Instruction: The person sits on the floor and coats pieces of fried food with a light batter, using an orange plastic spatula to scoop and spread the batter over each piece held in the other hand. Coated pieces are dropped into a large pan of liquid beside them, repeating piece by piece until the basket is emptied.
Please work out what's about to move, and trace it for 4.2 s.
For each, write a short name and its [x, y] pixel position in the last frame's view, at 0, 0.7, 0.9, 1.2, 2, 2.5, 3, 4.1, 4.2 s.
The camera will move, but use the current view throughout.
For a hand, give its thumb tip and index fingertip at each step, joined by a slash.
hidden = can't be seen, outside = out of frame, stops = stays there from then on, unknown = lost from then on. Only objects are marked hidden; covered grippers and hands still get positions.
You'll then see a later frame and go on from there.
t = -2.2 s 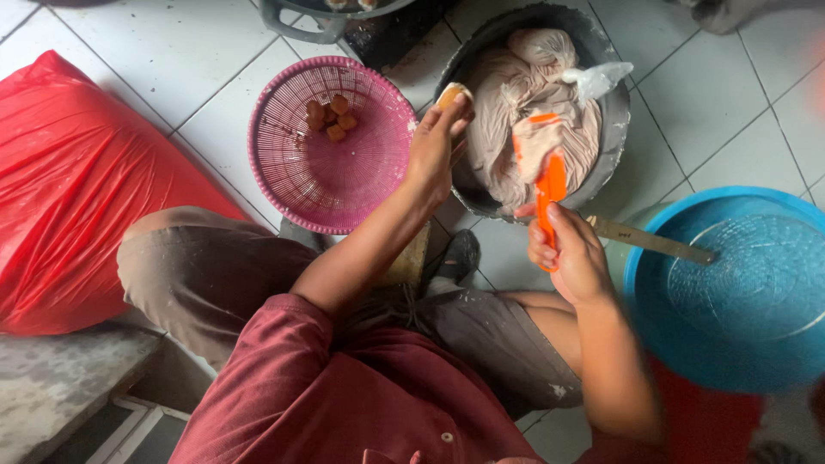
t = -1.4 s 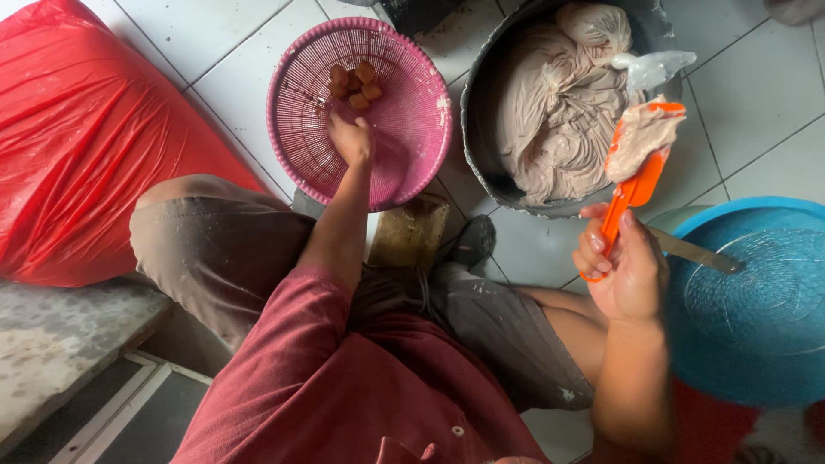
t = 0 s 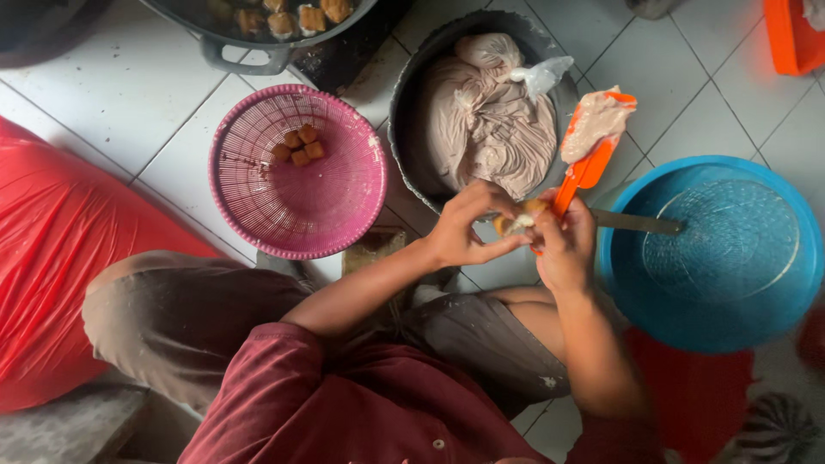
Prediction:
orange plastic spatula: [586, 160] [569, 185] [523, 187] [527, 168] [535, 193] [492, 195] [514, 171] [477, 161] [469, 158]
fried tofu piece: [520, 218] [501, 172] [481, 166] [501, 186] [485, 163] [455, 150] [359, 71] hidden hidden
left hand: [515, 229]/[510, 211] [485, 170]/[482, 174] [487, 164]/[472, 173] [495, 190]/[485, 143] [494, 186]/[496, 140] [459, 161]/[462, 133] [359, 76]/[363, 67] [308, 160]/[262, 138] [306, 155]/[269, 131]
right hand: [539, 212]/[543, 200] [555, 213]/[532, 208] [529, 211]/[499, 211] [530, 204]/[517, 199] [548, 208]/[556, 195] [522, 216]/[524, 203] [526, 204]/[510, 200] [475, 169]/[473, 167] [464, 158]/[458, 161]

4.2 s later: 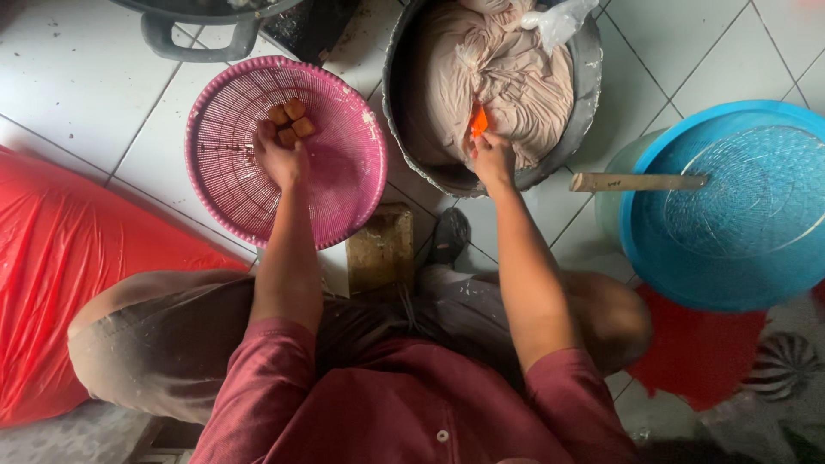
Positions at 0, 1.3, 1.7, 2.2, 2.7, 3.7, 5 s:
orange plastic spatula: [478, 122] [648, 97] [647, 93] [595, 115] [622, 114] [578, 142] [496, 169]
fried tofu piece: hidden hidden hidden [499, 130] [543, 164] [550, 127] [479, 123]
left hand: [295, 132]/[250, 108] [318, 117]/[309, 87] [316, 113]/[293, 93] [492, 122]/[489, 108] [530, 174]/[547, 146] [515, 182]/[534, 110] [484, 148]/[467, 112]
right hand: [472, 124]/[465, 126] [637, 124]/[624, 130] [629, 126]/[618, 134] [538, 169]/[554, 159] [569, 167]/[572, 161] [594, 173]/[589, 149] [524, 193]/[511, 195]

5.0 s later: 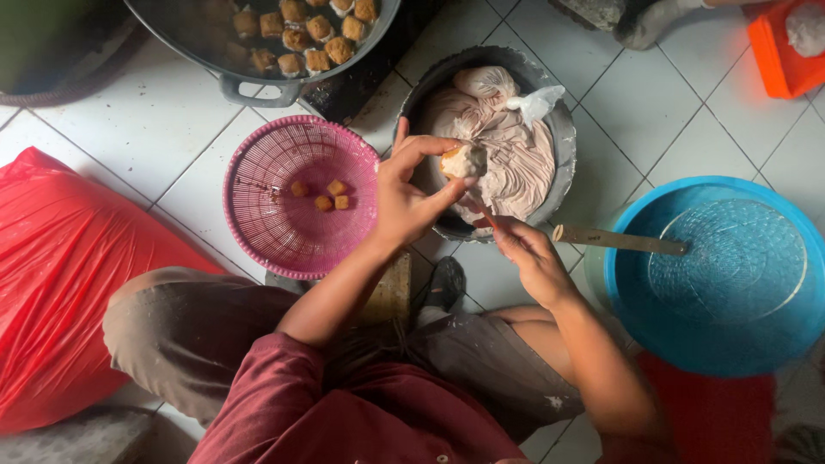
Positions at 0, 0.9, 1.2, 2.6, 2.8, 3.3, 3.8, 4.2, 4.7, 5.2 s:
orange plastic spatula: [480, 209] [574, 166] [578, 168] [569, 179] [582, 174] [583, 187] [559, 212] [568, 229] [562, 225] [544, 204]
fried tofu piece: [336, 187] [338, 190] [338, 191] [517, 216] [528, 225] [515, 184] [525, 203] [516, 218] [460, 151] [356, 67]
left hand: [464, 180]/[451, 152] [328, 155]/[327, 151] [346, 190]/[322, 167] [515, 214]/[516, 203] [509, 215]/[520, 210] [499, 190]/[508, 188] [508, 211]/[517, 198] [522, 237]/[522, 195] [466, 160]/[472, 142] [352, 67]/[355, 58]
right hand: [503, 229]/[493, 233] [579, 198]/[547, 205] [582, 199]/[553, 203] [527, 228]/[533, 219] [542, 230]/[544, 222] [566, 222]/[542, 222] [573, 249]/[565, 235] [579, 262]/[587, 242] [572, 252]/[576, 238] [560, 245]/[548, 233]

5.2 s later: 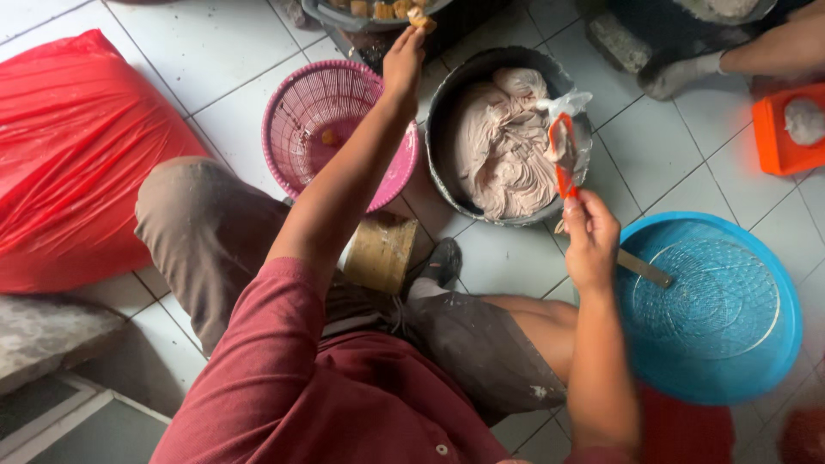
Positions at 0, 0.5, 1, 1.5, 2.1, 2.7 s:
orange plastic spatula: [563, 162] [582, 158] [540, 152] [490, 158] [541, 76] [584, 130]
fried tofu piece: [353, 163] [357, 163] [361, 163] [408, 147] [484, 121] [539, 167]
left hand: [420, 11]/[422, 10] [352, 137]/[344, 125] [371, 149]/[359, 151] [368, 153]/[360, 153] [478, 106]/[474, 112] [525, 145]/[534, 156]
right hand: [570, 201]/[560, 193] [586, 188]/[556, 188] [539, 178]/[537, 170] [488, 152]/[477, 151] [520, 100]/[519, 110] [549, 167]/[552, 166]

